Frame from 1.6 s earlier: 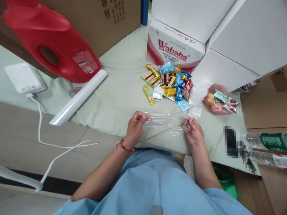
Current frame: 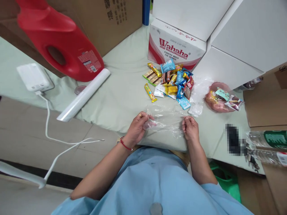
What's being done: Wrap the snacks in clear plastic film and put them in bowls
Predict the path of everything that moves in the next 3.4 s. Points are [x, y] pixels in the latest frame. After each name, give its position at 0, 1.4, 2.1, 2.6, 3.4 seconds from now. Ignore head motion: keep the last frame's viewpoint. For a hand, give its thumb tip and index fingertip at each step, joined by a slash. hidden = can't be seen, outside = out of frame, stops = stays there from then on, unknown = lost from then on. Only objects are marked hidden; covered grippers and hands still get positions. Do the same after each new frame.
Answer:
clear plastic film sheet: [165, 122] [165, 124] [162, 126] [166, 128] [163, 131]
left hand: [150, 115]/[146, 119] [146, 113]/[144, 118] [138, 120]/[137, 118] [147, 119]/[144, 122] [147, 120]/[145, 122]
right hand: [185, 116]/[185, 118] [183, 139]/[182, 132] [179, 113]/[180, 115] [189, 118]/[189, 119] [161, 116]/[161, 114]

